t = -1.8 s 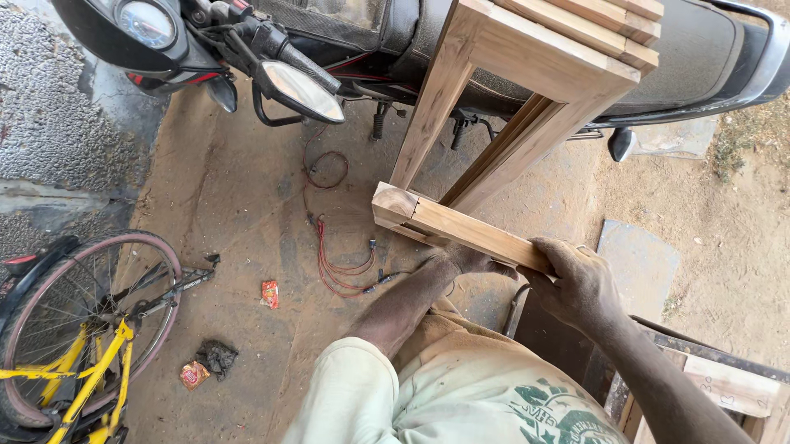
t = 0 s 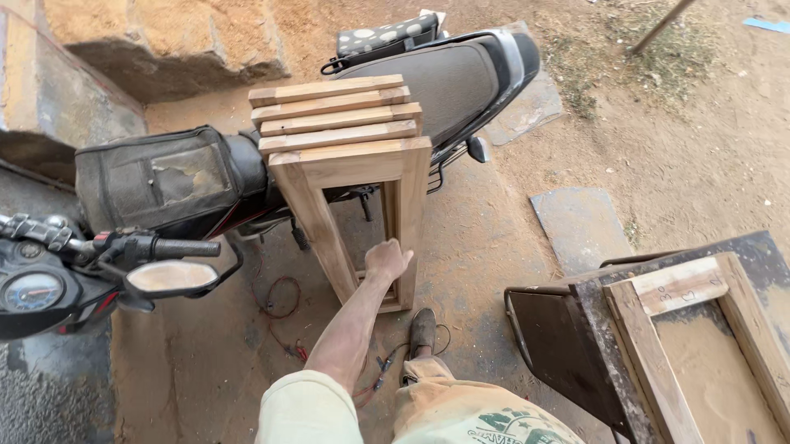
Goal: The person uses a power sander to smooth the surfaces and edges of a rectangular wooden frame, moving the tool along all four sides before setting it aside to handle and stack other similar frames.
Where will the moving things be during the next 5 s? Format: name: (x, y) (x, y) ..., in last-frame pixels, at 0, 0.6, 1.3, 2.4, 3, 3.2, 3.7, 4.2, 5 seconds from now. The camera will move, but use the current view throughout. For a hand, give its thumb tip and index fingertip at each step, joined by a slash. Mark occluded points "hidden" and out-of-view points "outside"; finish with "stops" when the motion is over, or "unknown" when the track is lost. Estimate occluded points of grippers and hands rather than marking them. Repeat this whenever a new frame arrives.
rectangular wooden frame: (364, 228) (309, 209) stops
red power sander with yellow disc: hidden outside outside outside outside outside outside (774, 431) (671, 267)
left hand: (411, 252)/(393, 256) (481, 349)/(469, 329) outside unknown

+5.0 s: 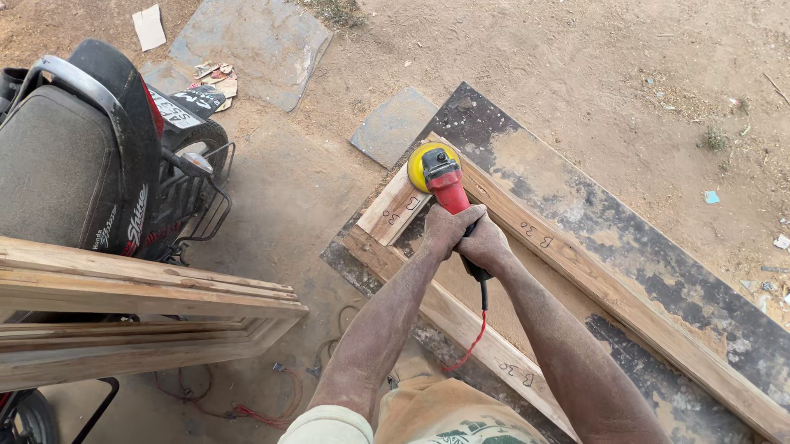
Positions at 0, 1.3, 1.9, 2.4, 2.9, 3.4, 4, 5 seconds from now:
red power sander with yellow disc: (449, 195) (502, 234) (524, 251) (544, 271) (569, 295) (601, 330) (649, 377) outside
left hand: (482, 208)/(463, 216) (532, 255)/(514, 256) (553, 276)/(532, 275) (571, 301)/(550, 299) (594, 328)/(574, 324) (621, 364)/(598, 355) (661, 414)/(636, 399) outside
right hand: (446, 244)/(467, 223) (488, 283)/(508, 262) (506, 299)/(525, 282) (522, 318)/(536, 301) (541, 340)/(554, 326) (566, 368)/(577, 358) (601, 408)/(609, 397) outside

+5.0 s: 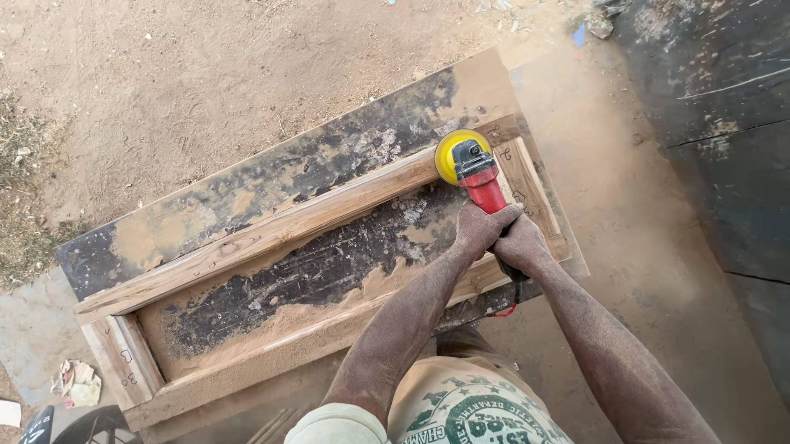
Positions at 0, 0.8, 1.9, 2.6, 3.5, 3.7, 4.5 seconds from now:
red power sander with yellow disc: (483, 187) (523, 189) (512, 170) (468, 184) (395, 213) (372, 220) (296, 236)
left hand: (518, 208)/(501, 206) (560, 212)/(533, 217) (545, 193)/(525, 193) (501, 201)/(481, 202) (427, 226)/(415, 229) (404, 232)/(394, 236) (327, 242)/(324, 248)
right hand: (484, 241)/(497, 224) (517, 241)/(527, 227) (501, 224)/(514, 206) (465, 240)/(472, 216) (403, 270)/(408, 246) (381, 276)/(388, 251) (310, 287)/(318, 264)

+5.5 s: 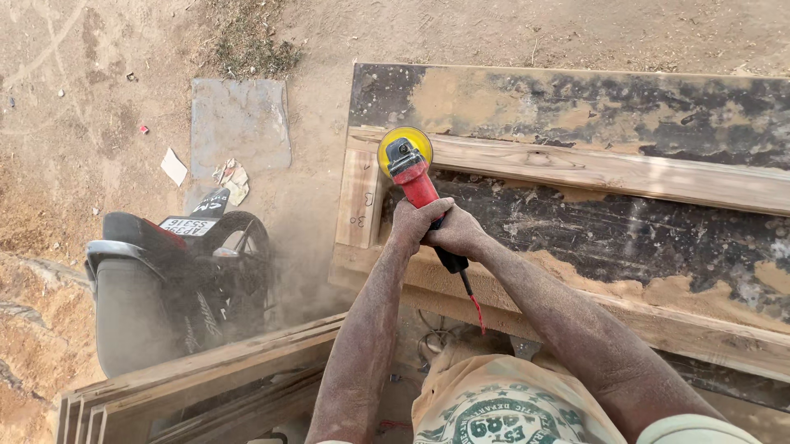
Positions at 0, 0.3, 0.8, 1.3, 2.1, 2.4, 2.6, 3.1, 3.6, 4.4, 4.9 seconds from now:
red power sander with yellow disc: (417, 186) (379, 178) (363, 200) (361, 244) (342, 187) (342, 231) (342, 242) (361, 195) (368, 198) (358, 262) (366, 236)
left hand: (448, 201)/(440, 204) (408, 186)/(404, 191) (392, 203)/(390, 208) (388, 241)/(386, 240) (370, 181)/(373, 194) (368, 222)/(370, 228) (365, 235)/(353, 233) (386, 191)/(387, 201) (396, 191)/(396, 204) (382, 251)/(385, 257) (391, 225)/(399, 237)
right hand: (417, 243)/(426, 222) (388, 231)/(397, 207) (382, 249)/(391, 230) (382, 285)/(380, 250) (371, 229)/(379, 213) (368, 270)/(369, 246) (369, 280)/(368, 258) (390, 236)/(401, 209) (397, 241)/(403, 221) (390, 294)/(394, 267) (393, 272)/(401, 240)

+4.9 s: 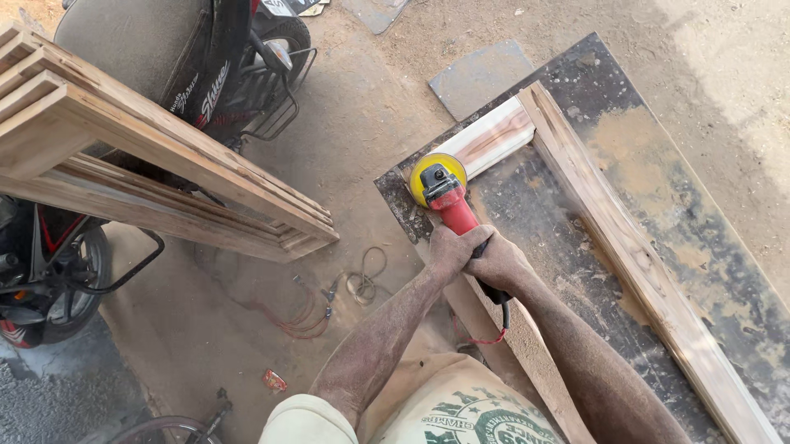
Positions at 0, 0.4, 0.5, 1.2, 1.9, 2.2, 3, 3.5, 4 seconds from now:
red power sander with yellow disc: (454, 211) (464, 218) (469, 223) (460, 195) (483, 239) (493, 264) (465, 235) (492, 282) (534, 327)
left hand: (488, 228)/(471, 236) (499, 240)/(480, 238) (503, 245)/(482, 243) (497, 211)/(482, 213) (518, 262)/(498, 258) (525, 290)/(498, 278) (503, 258)/(480, 258) (529, 308)/(504, 302) (569, 365)/(546, 352)
right hand: (456, 263)/(475, 241) (469, 275)/(482, 253) (476, 281)/(490, 259) (469, 253)/(480, 233) (492, 299)/(504, 280) (493, 318)/(509, 297) (475, 297)/(488, 271) (497, 343)/(512, 316) (532, 387)/(543, 365)

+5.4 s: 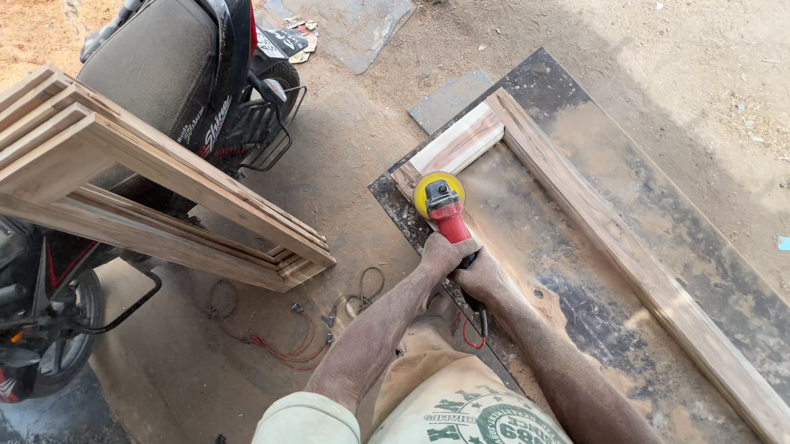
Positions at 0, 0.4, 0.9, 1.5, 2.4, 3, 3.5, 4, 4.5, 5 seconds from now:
red power sander with yellow disc: (449, 221) (461, 263) (497, 311) (535, 371) outside outside outside outside outside outside
left hand: (476, 246)/(459, 249) (488, 291)/(470, 289) (522, 347)/(503, 341) (557, 415)/(535, 401) outside outside outside outside outside outside
right hand: (446, 272)/(456, 253) (457, 316)/(469, 304) (483, 366)/(504, 348) (513, 421)/(537, 408) outside outside outside outside outside outside

